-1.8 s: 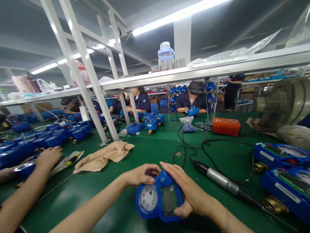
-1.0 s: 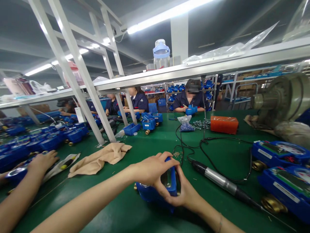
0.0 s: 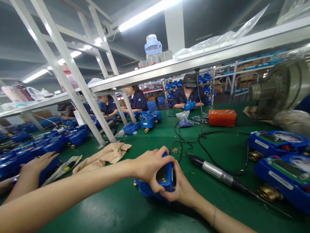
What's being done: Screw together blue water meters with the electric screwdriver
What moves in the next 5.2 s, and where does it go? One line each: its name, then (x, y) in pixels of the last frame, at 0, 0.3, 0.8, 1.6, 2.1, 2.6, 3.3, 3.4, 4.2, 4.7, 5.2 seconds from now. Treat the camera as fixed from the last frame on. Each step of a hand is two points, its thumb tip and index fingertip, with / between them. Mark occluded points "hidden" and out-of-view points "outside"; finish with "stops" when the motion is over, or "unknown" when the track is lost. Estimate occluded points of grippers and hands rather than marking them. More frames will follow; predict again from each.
blue water meter: (154, 183) (154, 182) (154, 184) (154, 184) (154, 185) (153, 183) (153, 181) (152, 179) (147, 192) (149, 198) (151, 204)
blue display cover with window: (166, 173) (165, 173) (164, 175) (164, 175) (163, 176) (151, 137) (161, 142) stops
black and silver electric screwdriver: (217, 173) (217, 173) (217, 173) (217, 173) (217, 173) (217, 173) (217, 173) (217, 173) (210, 167) (213, 161) (144, 134)
left hand: (161, 190)/(175, 161) (162, 189)/(175, 161) (160, 193)/(176, 163) (158, 196)/(176, 162) (157, 194)/(176, 163) (154, 151)/(158, 130) (160, 145)/(158, 140) (156, 150)/(159, 149) (134, 185)/(139, 183) unknown
right hand: (161, 190)/(166, 159) (162, 190)/(167, 158) (161, 193)/(167, 159) (160, 194)/(167, 160) (160, 197)/(167, 161) (160, 207)/(165, 160) (159, 206)/(166, 159) (159, 203)/(166, 159) (207, 168)/(205, 161) (203, 155)/(206, 154) (142, 126)/(151, 120)

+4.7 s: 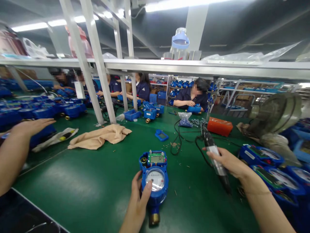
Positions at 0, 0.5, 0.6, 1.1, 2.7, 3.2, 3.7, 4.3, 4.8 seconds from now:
blue water meter: (154, 179) (155, 184) (156, 184) (156, 184) hidden (164, 198) (160, 197) (159, 195) (162, 195)
black and silver electric screwdriver: (216, 160) (198, 122) (182, 122) (160, 121) (136, 123) (136, 124) (156, 111) (184, 158) (196, 169)
right hand: (207, 153)/(207, 153) (187, 116)/(192, 113) (172, 118)/(177, 115) (154, 125)/(159, 122) (128, 122)/(135, 117) (129, 124)/(135, 123) (150, 105)/(152, 105) (182, 162)/(184, 157) (170, 169)/(170, 155)

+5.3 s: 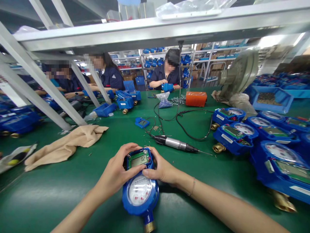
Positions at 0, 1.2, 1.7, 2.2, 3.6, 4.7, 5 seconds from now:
blue water meter: (140, 183) (124, 182) (55, 158) (53, 144) (38, 151) stops
blue water meter: (124, 102) (124, 102) (124, 102) (124, 102) (122, 117) (127, 162) (129, 165)
left hand: (142, 163)/(137, 146) (112, 185)/(104, 171) (48, 154)/(32, 151) (61, 134)/(29, 132) (126, 119)/(111, 109) (113, 139)/(119, 136) unknown
right hand: (142, 176)/(143, 151) (139, 183)/(143, 155) (144, 182)/(135, 171) (134, 184)/(129, 172) (136, 142)/(132, 135) (138, 160)/(135, 150) (164, 138)/(163, 138)

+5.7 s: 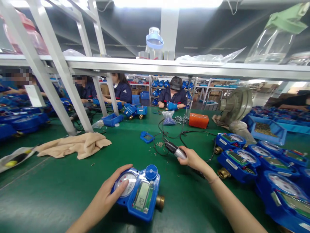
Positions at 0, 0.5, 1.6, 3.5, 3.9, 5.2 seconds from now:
black and silver electric screwdriver: (184, 157) (190, 138) (177, 135) hidden (233, 141) (209, 166)
blue water meter: (138, 191) (153, 188) (155, 186) (157, 189) (163, 215) hidden
left hand: (126, 178)/(130, 167) (137, 181)/(137, 172) (139, 186)/(138, 174) (154, 203)/(142, 180) (150, 228)/(152, 210) unknown
right hand: (178, 158)/(178, 152) (181, 138)/(186, 131) (169, 135)/(172, 136) unknown

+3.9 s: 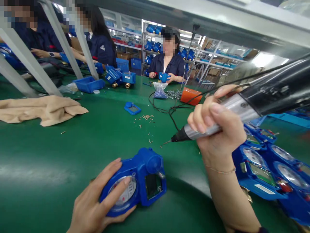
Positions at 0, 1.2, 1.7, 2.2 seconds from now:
black and silver electric screwdriver: (237, 110) (190, 126) (189, 106) hidden
blue water meter: (135, 184) hidden hidden (133, 163)
right hand: (210, 108)/(229, 96) (165, 124)/(178, 124) (163, 105)/(169, 105) unknown

